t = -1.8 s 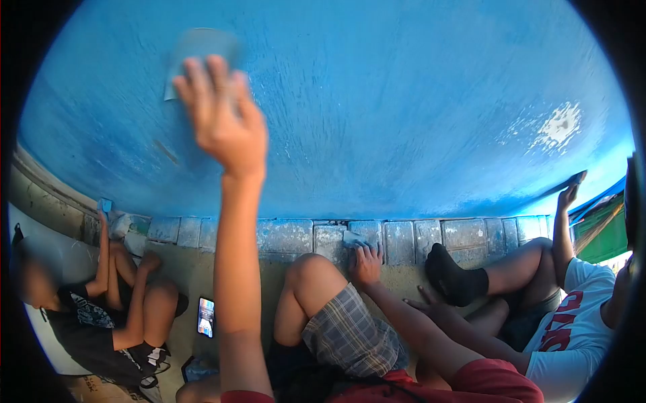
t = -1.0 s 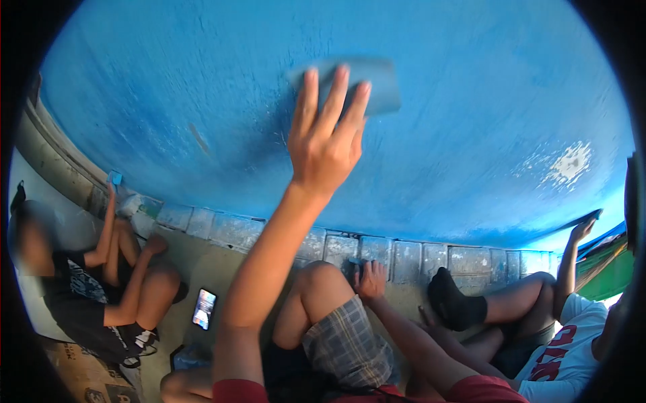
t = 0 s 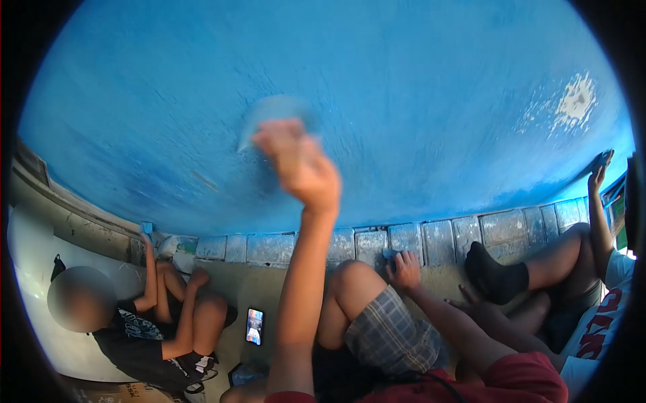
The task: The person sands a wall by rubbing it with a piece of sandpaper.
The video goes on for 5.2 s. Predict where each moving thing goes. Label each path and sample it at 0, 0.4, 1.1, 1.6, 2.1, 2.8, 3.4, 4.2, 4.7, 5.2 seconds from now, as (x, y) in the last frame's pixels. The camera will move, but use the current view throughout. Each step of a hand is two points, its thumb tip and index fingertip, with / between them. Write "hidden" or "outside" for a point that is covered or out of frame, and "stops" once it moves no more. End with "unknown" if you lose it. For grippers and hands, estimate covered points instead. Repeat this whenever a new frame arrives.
large blue-gray sandpaper sheet: (278, 123) (316, 126) (217, 111) (275, 126) (279, 172) (289, 160) (265, 134) (337, 123) (234, 98) (249, 157)
left hand: (309, 139)/(307, 127) (332, 149)/(324, 128) (256, 122)/(236, 108) (285, 143)/(281, 130) (306, 182)/(293, 166) (298, 171)/(289, 154) (288, 152)/(277, 132) (340, 140)/(342, 116) (260, 118)/(248, 96) (263, 168)/(256, 154)

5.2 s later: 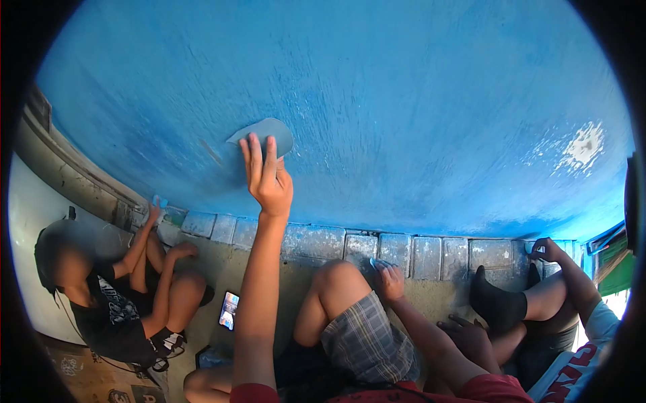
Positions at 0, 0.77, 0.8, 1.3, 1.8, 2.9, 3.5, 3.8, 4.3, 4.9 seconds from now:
large blue-gray sandpaper sheet: (264, 138) (295, 122) (302, 115) (330, 126) (303, 78) (308, 140) (270, 110) (293, 89) (304, 134) (257, 137)
small folded sandpaper piece: (378, 264) (372, 262) (371, 263) (362, 261) stops
left hand: (276, 152)/(273, 136) (293, 137)/(296, 116) (305, 135)/(312, 114) (327, 137)/(332, 119) (322, 101)/(322, 77) (315, 155)/(306, 135) (293, 134)/(284, 126) (306, 115)/(301, 110) (308, 149)/(299, 145) (275, 156)/(268, 153)
right hand: (379, 272)/(378, 264) (370, 266)/(372, 258) (370, 266)/(370, 258) (366, 267)/(365, 263) (366, 267)/(363, 257) (359, 268)/(359, 260) (364, 269)/(362, 259) (365, 270)/(363, 260) (365, 268)/(365, 267) (363, 270)/(363, 267)

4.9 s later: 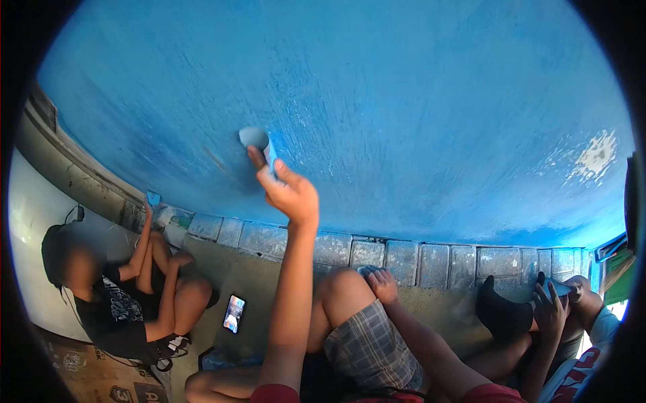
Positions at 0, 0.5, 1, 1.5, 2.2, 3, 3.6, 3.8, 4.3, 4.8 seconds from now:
large blue-gray sandpaper sheet: (259, 144) (311, 155) (281, 147) (248, 171) (298, 297) (483, 256) (358, 111) (335, 120) (383, 108) (370, 151)
small folded sandpaper piece: (368, 272) (370, 270) (371, 272) (371, 272) (328, 282) hidden hidden hidden hidden hidden
left hand: (278, 163)/(272, 160) (326, 173)/(317, 167) (294, 163)/(287, 158) (236, 178)/(251, 180) (273, 291)/(289, 279) (304, 270)/(283, 256) (311, 295)/(287, 275) unknown
right hand: (369, 278)/(369, 274) (370, 278)/(367, 265) (370, 277)/(370, 273) (371, 276)/(372, 272) (331, 276)/(316, 276) (515, 267)/(505, 255) (364, 146)/(367, 141) (355, 145)/(352, 137) (371, 139)/(375, 129) (377, 176)/(379, 174)

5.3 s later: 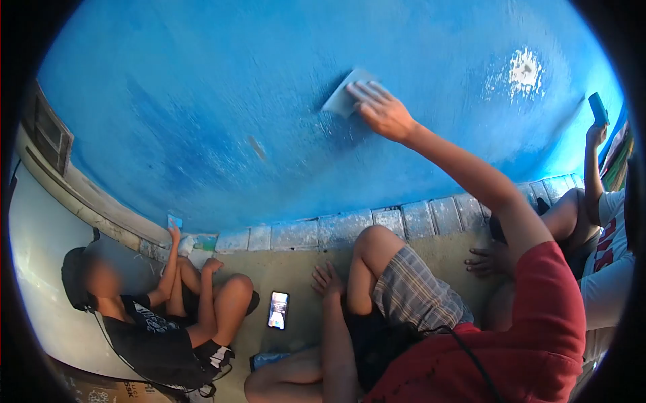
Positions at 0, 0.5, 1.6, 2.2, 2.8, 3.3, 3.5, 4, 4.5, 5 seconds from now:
large blue-gray sandpaper sheet: (349, 94) (374, 92) (348, 51) (357, 64) (323, 72) (373, 147) (379, 102) (360, 50) (335, 79) (334, 129)
right hand: (366, 112)/(362, 106) (371, 115)/(370, 107) (351, 74)/(338, 60) (362, 82)/(348, 71) (337, 90)/(321, 83) (389, 152)/(377, 148) (378, 124)/(375, 120) (353, 79)/(346, 71) (345, 94)/(337, 86) (347, 137)/(331, 126)

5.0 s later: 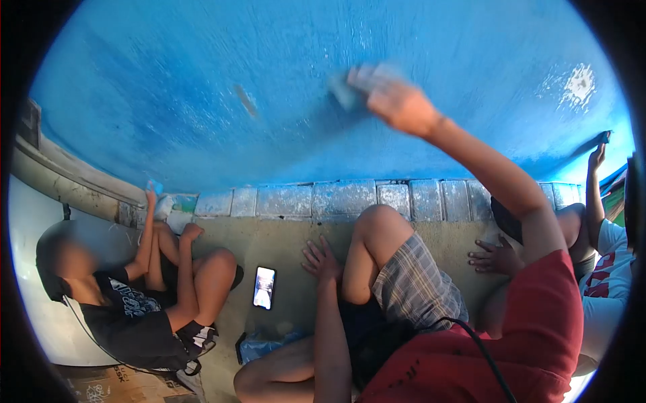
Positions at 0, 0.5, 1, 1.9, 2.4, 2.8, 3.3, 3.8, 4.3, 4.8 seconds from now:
large blue-gray sandpaper sheet: (358, 86) (416, 8) (356, 96) (507, 21) (450, 101) (396, 105) (333, 203) (332, 205) (334, 205) (382, 94)
right hand: (374, 100)/(356, 82) (421, 34)/(415, 21) (367, 111)/(354, 99) (482, 43)/(488, 28) (462, 114)/(463, 110) (405, 130)/(408, 132) (340, 193)/(329, 194) (342, 192)/(332, 197) (341, 191)/(331, 195) (400, 111)/(395, 86)

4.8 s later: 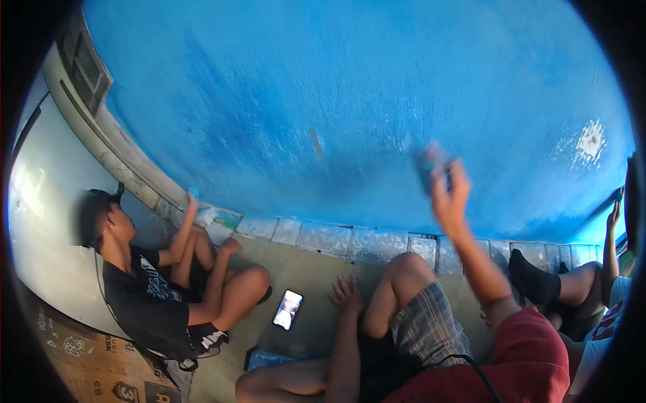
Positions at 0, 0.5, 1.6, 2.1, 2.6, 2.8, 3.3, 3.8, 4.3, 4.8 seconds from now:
large blue-gray sandpaper sheet: (426, 156) (419, 62) (374, 149) (439, 97) (442, 152) (509, 112) (442, 150) (515, 109) (447, 159) (488, 112)
right hand: (437, 170)/(436, 151) (398, 104)/(401, 87) (379, 158)/(371, 148) (444, 117)/(439, 98) (454, 167)/(447, 148) (501, 135)/(516, 116) (459, 162)/(454, 147) (501, 137)/(510, 128) (470, 161)/(467, 147) (486, 138)/(491, 131)

